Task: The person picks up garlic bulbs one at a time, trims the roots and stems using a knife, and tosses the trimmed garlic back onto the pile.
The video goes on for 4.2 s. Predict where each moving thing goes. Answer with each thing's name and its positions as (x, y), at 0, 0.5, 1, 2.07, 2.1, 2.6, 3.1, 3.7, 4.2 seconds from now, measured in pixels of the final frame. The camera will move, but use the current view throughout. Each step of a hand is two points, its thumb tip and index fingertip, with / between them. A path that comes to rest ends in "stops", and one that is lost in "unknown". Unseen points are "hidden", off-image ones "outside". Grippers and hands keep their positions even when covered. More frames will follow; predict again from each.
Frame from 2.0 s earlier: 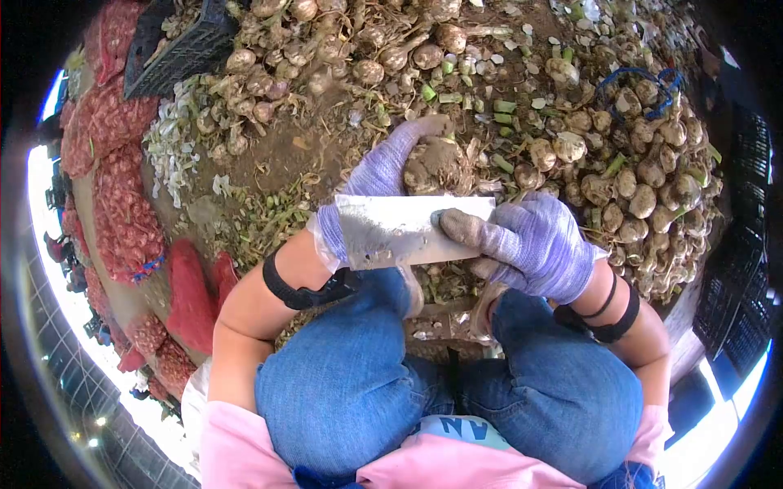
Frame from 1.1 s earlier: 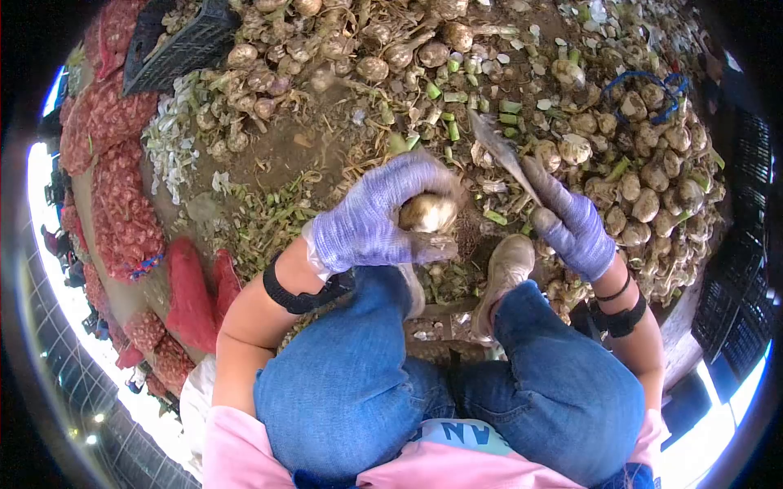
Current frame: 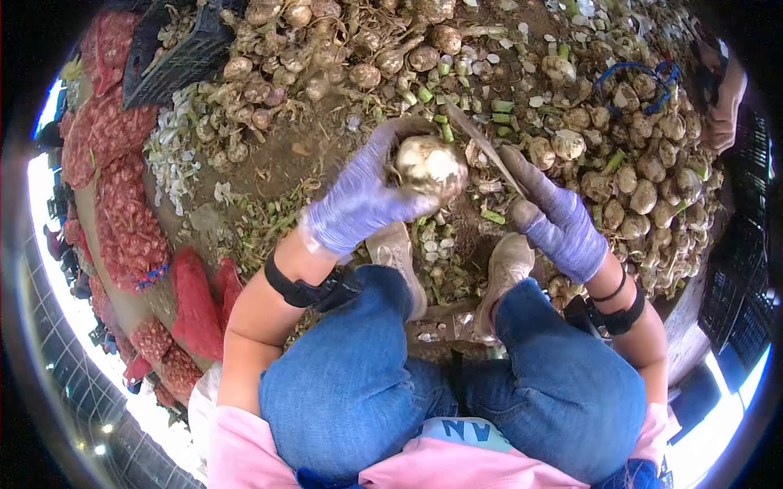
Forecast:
wide-bladed knife: (486, 149) (427, 201) (428, 202) (499, 162) (499, 164) (498, 165) (491, 161) (488, 160) (407, 213)
garlic bulb: (431, 169) (441, 156) (444, 160) hidden hidden hidden hidden hidden hidden
garlic bulb: hidden hidden hidden hidden hidden (353, 112) (342, 127) (326, 149) (433, 160)
left hand: (441, 196)/(426, 124) (457, 203)/(428, 113) (465, 216)/(427, 133) (353, 111)/(367, 82) (355, 115)/(366, 88) (363, 179)/(362, 165) (349, 118)/(371, 94) (341, 163)/(326, 132) (457, 223)/(452, 132)
right hand: (515, 213)/(506, 153) (483, 251)/(451, 193) (485, 242)/(456, 193) (518, 209)/(519, 165) (517, 210)/(518, 166) (515, 210)/(514, 168) (512, 209)/(513, 166) (511, 211)/(509, 166) (470, 253)/(429, 204)

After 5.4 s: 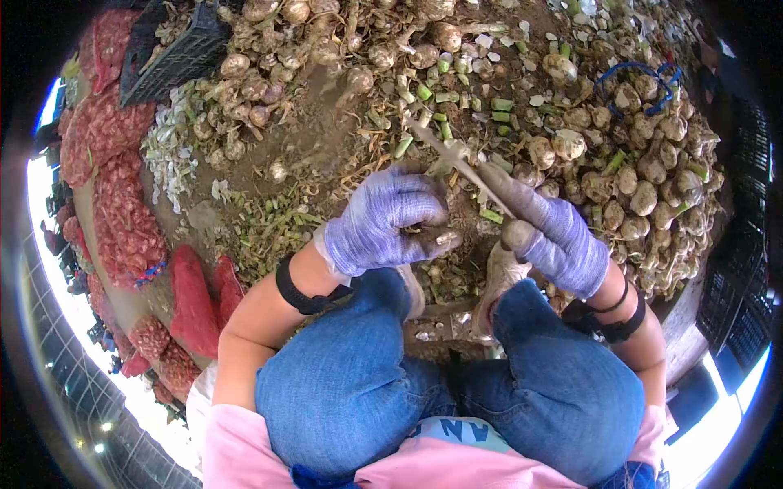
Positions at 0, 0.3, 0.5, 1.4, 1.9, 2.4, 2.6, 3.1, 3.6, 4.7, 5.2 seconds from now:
wide-bladed knife: (462, 167) (517, 202) (495, 190) (466, 150) (447, 178) (406, 222) (417, 228) (508, 171) (508, 188) (465, 178) (448, 179)
garlic bulb: (425, 214) (364, 165) (664, 210) hidden hidden hidden hidden hidden hidden hidden hidden
garlic bulb: hidden hidden hidden (393, 146) (408, 145) (436, 169) (439, 182) (420, 221) (357, 169) (420, 188) (409, 183)
left hand: (450, 243)/(438, 226) (392, 161)/(404, 130) (375, 138)/(342, 100) (411, 162)/(403, 114) (431, 197)/(419, 120) (475, 243)/(446, 145) (466, 240)/(445, 155) (451, 254)/(443, 228) (390, 165)/(371, 169) (408, 206)/(409, 198) (414, 189)/(406, 181)
right hand: (509, 233)/(488, 169) (517, 224)/(510, 196) (510, 222)/(501, 191) (503, 220)/(495, 157) (502, 231)/(482, 174) (476, 259)/(428, 213) (482, 257)/(440, 214) (527, 215)/(510, 165) (528, 219)/(515, 199) (474, 200)/(465, 179) (462, 201)/(457, 180)

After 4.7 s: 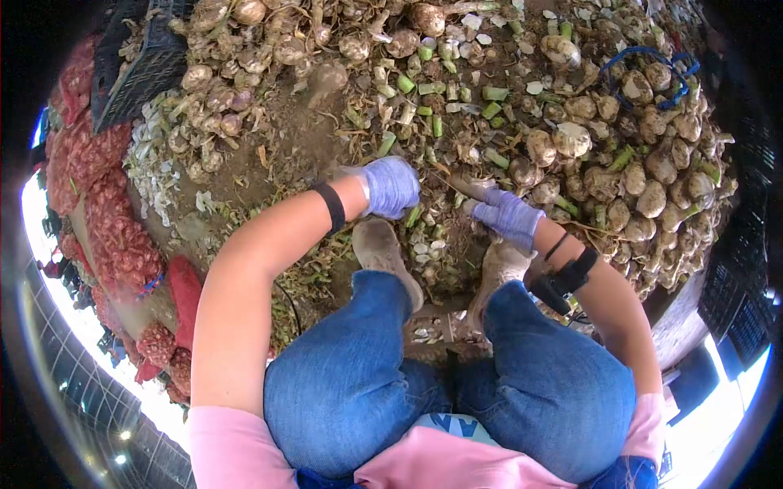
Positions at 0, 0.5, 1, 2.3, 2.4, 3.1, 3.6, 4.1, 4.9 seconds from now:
wide-bladed knife: (455, 182) (437, 180) (445, 215) (496, 162) (485, 153) (365, 256) (481, 156) (442, 202) (500, 189)
garlic bulb: hidden hidden hidden (339, 79) (343, 99) (397, 192) (401, 223) (398, 276) hidden
large garlic bulb: hidden hidden hidden (497, 58) (500, 77) stops
left hand: (395, 212)/(397, 201) (400, 194)/(391, 185) (547, 86)/(548, 44) (350, 103)/(340, 68) (362, 118)/(345, 78) (433, 268)/(401, 157) (425, 262)/(414, 185) (419, 299)/(413, 278) (336, 101)/(370, 73)
right hand: (466, 208)/(456, 181) (454, 206)/(447, 180) (476, 244)/(464, 209) (509, 208)/(510, 169) (504, 213)/(505, 161) (428, 293)/(392, 241) (509, 214)/(505, 162) (496, 255)/(478, 201) (512, 227)/(503, 190)

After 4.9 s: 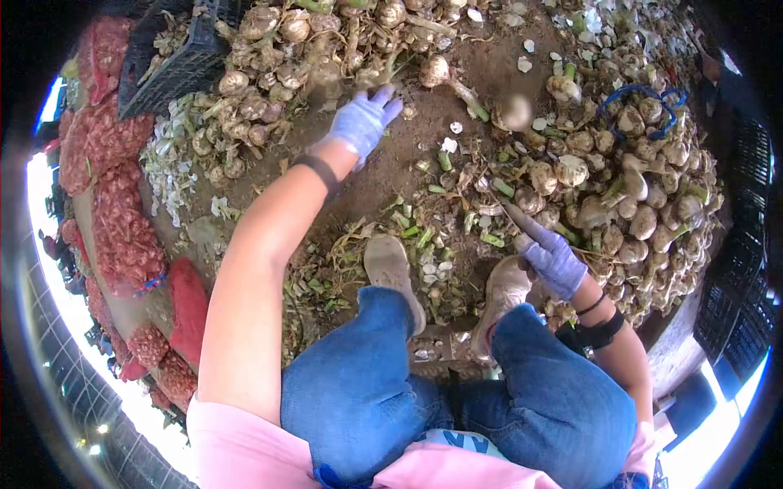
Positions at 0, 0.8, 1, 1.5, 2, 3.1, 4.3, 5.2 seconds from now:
wide-bladed knife: (508, 210) (431, 244) (430, 251) (439, 260) (512, 172) (485, 190) (447, 216) (520, 184)
garlic bulb: hidden (442, 195) (444, 201) (446, 215) (446, 199) (442, 248) hidden hidden
garlic bulb: hidden hidden hidden hidden hidden hidden (416, 163) (433, 236)
left hand: (364, 124)/(396, 102) (448, 238)/(448, 169) (453, 244)/(454, 174) (450, 251)/(453, 193) (461, 245)/(437, 169) (457, 267)/(452, 246) (426, 190)/(423, 147) (450, 272)/(447, 211)
right hand: (517, 243)/(510, 212) (485, 285)/(460, 234) (482, 293)/(460, 241) (494, 287)/(467, 249) (531, 240)/(532, 183) (525, 263)/(508, 203) (492, 267)/(479, 212) (534, 236)/(538, 192)

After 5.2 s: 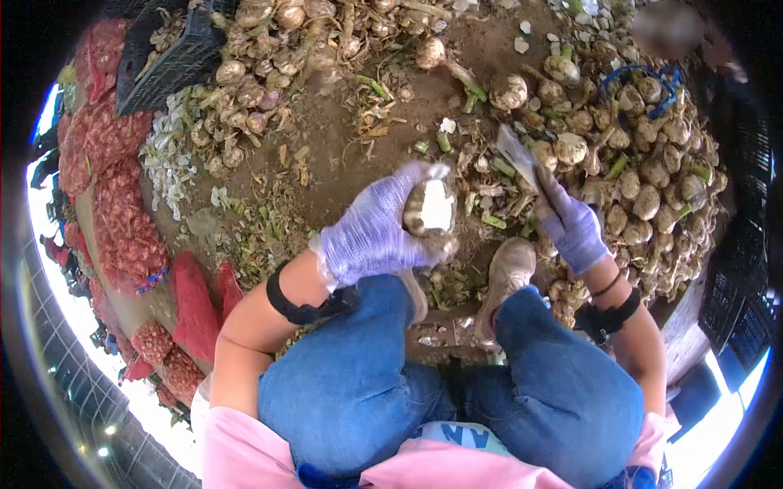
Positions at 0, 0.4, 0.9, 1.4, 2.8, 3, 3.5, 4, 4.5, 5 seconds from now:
wide-bladed knife: (520, 160) (484, 178) (507, 165) (470, 183) (532, 148) (543, 114) (493, 177) (408, 196) (390, 232) (515, 146)
garlic bulb: (431, 208) (432, 220) (410, 172) (429, 181) hidden hidden hidden hidden hidden hidden
garlic bulb with long green stem: (431, 53) (431, 53) (431, 53) (431, 53) (431, 53) (431, 53) (395, 57) (379, 150) (399, 179) (405, 210)
large garlic bulb: (509, 92) (509, 92) (509, 92) (509, 92) (509, 92) (509, 92) (473, 121) (472, 144) stops
left hand: (449, 245)/(444, 182) (460, 246)/(447, 229) (435, 181)/(422, 168) (420, 198)/(430, 186) (331, 175)/(321, 140) (351, 145)/(327, 112) (412, 76)/(388, 52) (411, 209)/(389, 110) (440, 252)/(414, 138) (440, 249)/(425, 159)
right hand: (536, 212)/(538, 167) (519, 233)/(499, 183) (526, 211)/(512, 183) (482, 201)/(473, 182) (526, 178)/(529, 152) (539, 143)/(537, 135) (502, 200)/(494, 173) (463, 251)/(437, 180) (451, 266)/(410, 216) (534, 189)/(536, 153)

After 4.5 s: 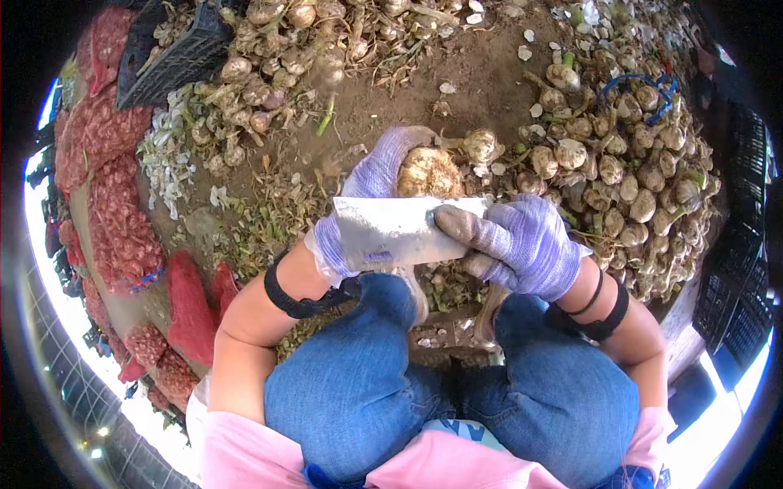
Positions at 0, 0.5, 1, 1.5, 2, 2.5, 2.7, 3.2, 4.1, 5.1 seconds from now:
wide-bladed knife: (410, 230) (520, 150) (479, 177) (497, 212) (524, 180) (436, 222) (440, 225) (459, 219) (505, 190) (495, 192)
garlic bulb with long green stem: (429, 176) (436, 207) (436, 236) (674, 210) hidden hidden hidden hidden hidden hidden
large garlic bulb: (481, 147) (481, 147) (481, 147) (466, 137) (450, 128) (469, 171) (464, 173) (470, 184) (407, 220) hidden
left hand: (455, 250)/(434, 139) (455, 247)/(446, 160) (449, 265)/(431, 246) (512, 169)/(528, 113) (458, 163)/(446, 100) (482, 251)/(471, 125) (487, 241)/(463, 130) (486, 238)/(460, 153) (433, 237)/(418, 219) (375, 157)/(365, 121)
right hand: (467, 263)/(432, 213) (538, 192)/(540, 157) (525, 222)/(501, 182) (515, 237)/(507, 217) (544, 233)/(540, 188) (491, 260)/(463, 216) (487, 267)/(464, 220) (499, 227)/(487, 195) (527, 220)/(518, 192) (516, 223)/(508, 198)

